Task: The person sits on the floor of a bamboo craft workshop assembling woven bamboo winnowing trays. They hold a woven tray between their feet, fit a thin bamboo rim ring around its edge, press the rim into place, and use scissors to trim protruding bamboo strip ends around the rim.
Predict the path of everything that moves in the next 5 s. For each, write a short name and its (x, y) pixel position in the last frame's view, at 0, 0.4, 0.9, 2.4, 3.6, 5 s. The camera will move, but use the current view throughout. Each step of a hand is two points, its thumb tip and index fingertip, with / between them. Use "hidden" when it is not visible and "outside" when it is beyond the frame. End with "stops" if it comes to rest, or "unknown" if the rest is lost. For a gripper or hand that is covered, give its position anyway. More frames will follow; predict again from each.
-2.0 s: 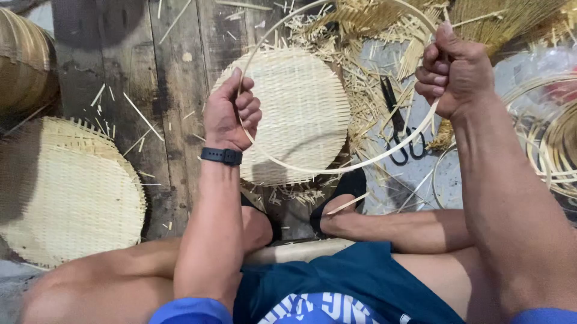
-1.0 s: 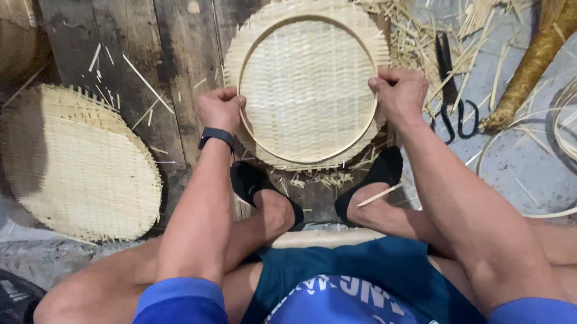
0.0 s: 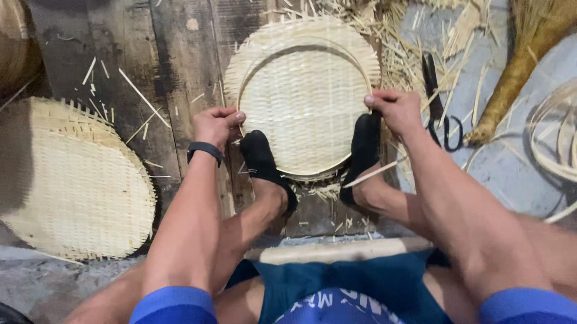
thin bamboo rim ring: (305, 106) (303, 91) (306, 90) (307, 109) (316, 98) (318, 101)
round woven bamboo mat: (303, 99) (303, 99) (307, 88) (307, 109) (315, 106) (318, 101)
dark round wooden mold with two handles: hidden hidden hidden hidden (317, 70) (318, 100)
large black scissors: (437, 108) (437, 108) (437, 108) (437, 108) (437, 108) (427, 127)
left hand: (243, 116)/(239, 112) (288, 36)/(283, 21) (286, 26)/(292, 19) (234, 67)/(231, 59) (205, 64)/(227, 63) (332, 136)/(315, 115)
right hand: (369, 103)/(373, 97) (282, 172)/(277, 135) (304, 61)/(302, 41) (366, 48)/(358, 45) (431, 74)/(399, 85) (412, 145)/(426, 153)

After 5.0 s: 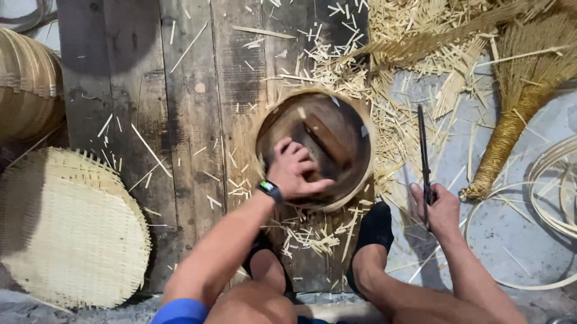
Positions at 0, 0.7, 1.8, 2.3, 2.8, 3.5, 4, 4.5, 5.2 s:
thin bamboo rim ring: (315, 149) (306, 159) (312, 160) (315, 165) (311, 166) (308, 163) (309, 158) (313, 158) (314, 158)
round woven bamboo mat: (315, 149) (306, 159) (312, 160) (315, 165) (311, 166) (308, 163) hidden hidden hidden
dark round wooden mold with two handles: (315, 149) (305, 158) (313, 161) (316, 165) (313, 166) (309, 162) (310, 157) (315, 158) (316, 157)
large black scissors: (425, 173) (390, 158) (366, 125) (382, 150) (373, 133) (372, 133) (376, 134) (369, 127) (367, 127)
left hand: (327, 185)/(312, 163) (325, 187)/(317, 142) (303, 191)/(334, 157) (308, 194)/(328, 171) (296, 197)/(321, 173) (319, 205)/(314, 190) (349, 178)/(311, 139) (338, 190)/(323, 143) (341, 182)/(302, 121)
right hand: (410, 191)/(425, 199) (397, 175)/(411, 175) (382, 149)/(398, 144) (391, 172)/(409, 168) (388, 150)/(404, 144) (392, 154)/(410, 144) (390, 160)/(409, 147) (384, 149)/(401, 134) (384, 144)/(399, 136)

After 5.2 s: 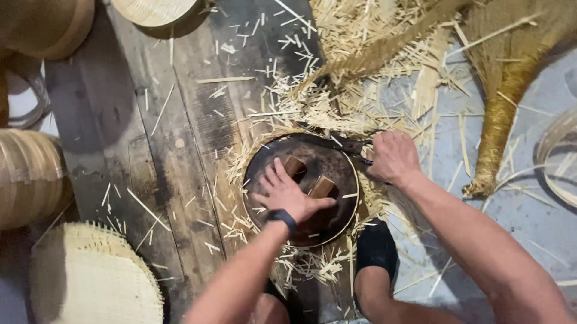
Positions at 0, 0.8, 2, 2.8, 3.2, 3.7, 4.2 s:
large black scissors: (347, 145) (364, 144) (344, 139) (400, 121) stops
left hand: (330, 206)/(279, 158) (327, 197)/(312, 152) (330, 212)/(322, 199) (322, 141)/(311, 137) (266, 127)/(263, 130) (249, 173)/(241, 172) (260, 215)/(271, 215)
right hand: (370, 157)/(383, 145) (374, 158)/(397, 148) (368, 143)/(379, 142) (352, 180)/(354, 182) (350, 185)/(356, 185) (347, 198)/(351, 200) (354, 189)/(355, 192)

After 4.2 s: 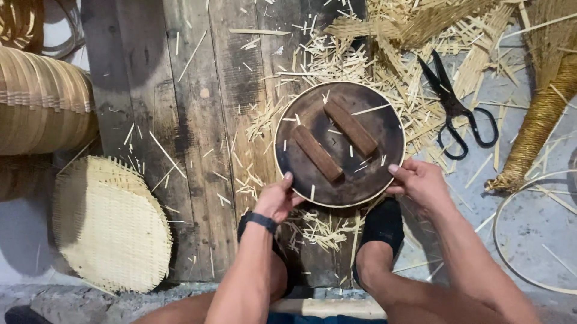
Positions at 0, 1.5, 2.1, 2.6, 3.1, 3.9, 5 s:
thin bamboo rim ring: (339, 144) (355, 86) outside outside hidden hidden hidden
round woven bamboo mat: hidden (354, 83) outside outside hidden hidden hidden
dark round wooden mold with two handles: (339, 144) (356, 109) (482, 162) (503, 197) (331, 133) (330, 133) hidden
round woven bamboo mat: (111, 221) (111, 221) (111, 221) (111, 221) (113, 211) (78, 163) (345, 125)
smaller oval woven bamboo mat: hidden hidden hidden hidden hidden (106, 178) (160, 169)
left hand: (289, 173)/(299, 175) (314, 118)/(314, 91) (192, 46)/(204, 43) (236, 25)/(242, 30) (174, 210)/(155, 212) (61, 228)/(60, 231) (253, 110)/(250, 107)
right hand: (391, 166)/(390, 170) (338, 145)/(338, 131) (536, 175)/(513, 152) (536, 223)/(520, 215) (368, 143)/(350, 142) (393, 146)/(387, 146) (416, 132)/(401, 122)

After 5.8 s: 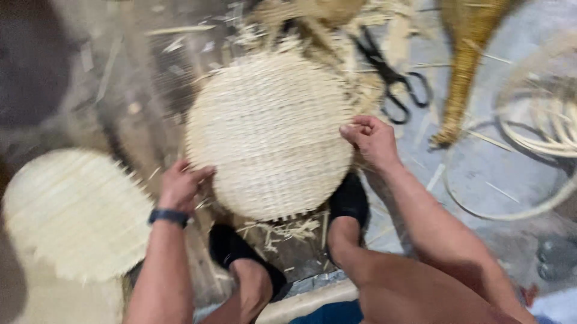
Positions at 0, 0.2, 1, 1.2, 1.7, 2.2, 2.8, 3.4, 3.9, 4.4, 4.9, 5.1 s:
round woven bamboo mat: (270, 135) (268, 142) (276, 131) (276, 131) (276, 131) (276, 131) (276, 131) (276, 131) (276, 131) (273, 118) (273, 117) (262, 130)
thin bamboo rim ring: (509, 169) (509, 169) (366, 53) (288, 90) (275, 111) (279, 121) (280, 132) (274, 138) (276, 138) (270, 121) (272, 118) (262, 130)
left hand: (211, 168)/(204, 159) (212, 172)/(204, 162) (169, 114)/(192, 94) (117, 129)/(154, 133) (170, 133)/(190, 131) (217, 149)/(207, 145) (220, 155)/(213, 151) (219, 151)/(203, 145) (245, 72)/(247, 69) (253, 63)/(258, 62) (253, 65)/(251, 87) (191, 82)/(201, 86)
right hand: (347, 136)/(351, 129) (419, 148)/(439, 143) outside (405, 14)/(380, 60) (348, 92)/(343, 90) (337, 105)/(336, 90) (338, 112)/(342, 105) (327, 122)/(335, 103) (269, 210)/(258, 171) (270, 88)/(268, 75) (300, 59)/(296, 62) (356, 47)/(350, 50)

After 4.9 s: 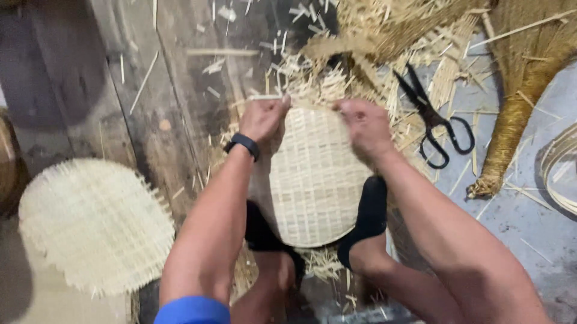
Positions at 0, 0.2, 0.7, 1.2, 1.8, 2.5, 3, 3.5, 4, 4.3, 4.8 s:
dark round wooden mold with two handles: hidden hidden hidden hidden (301, 180) (302, 189) (295, 193) (286, 195) (282, 198) (287, 201) (285, 202)
large black scissors: (432, 118) (432, 118) (432, 118) (432, 118) (432, 118) (415, 138) (361, 190) (395, 161) (372, 158) (370, 170) (380, 176)
round woven bamboo mat: (311, 173) (302, 192) (302, 192) (299, 171) (305, 191) (310, 199) (300, 202) (289, 204) (283, 206) (288, 210) (286, 211)
thin bamboo rim ring: (311, 176) (302, 192) (302, 192) (299, 171) (305, 191) (310, 199) (300, 202) (289, 204) (283, 206) (288, 210) (286, 211)
left hand: (287, 102)/(281, 122) (222, 116)/(229, 117) (201, 152)/(207, 162) (223, 141)/(228, 144) (209, 169)/(215, 155) (324, 211)/(277, 156) (313, 223)/(296, 158) (322, 185)/(252, 176) (323, 212)/(275, 167) (321, 231)/(295, 174) (312, 221)/(296, 175)
right hand: (342, 107)/(335, 108) (402, 101)/(394, 102) (491, 197)/(498, 184) (361, 175)/(364, 176) (389, 169)/(371, 169) (413, 169)/(425, 160) (359, 194)/(368, 208) (383, 195)/(389, 208) (364, 191)/(384, 193) (368, 197)/(378, 208) (373, 200)/(381, 207)

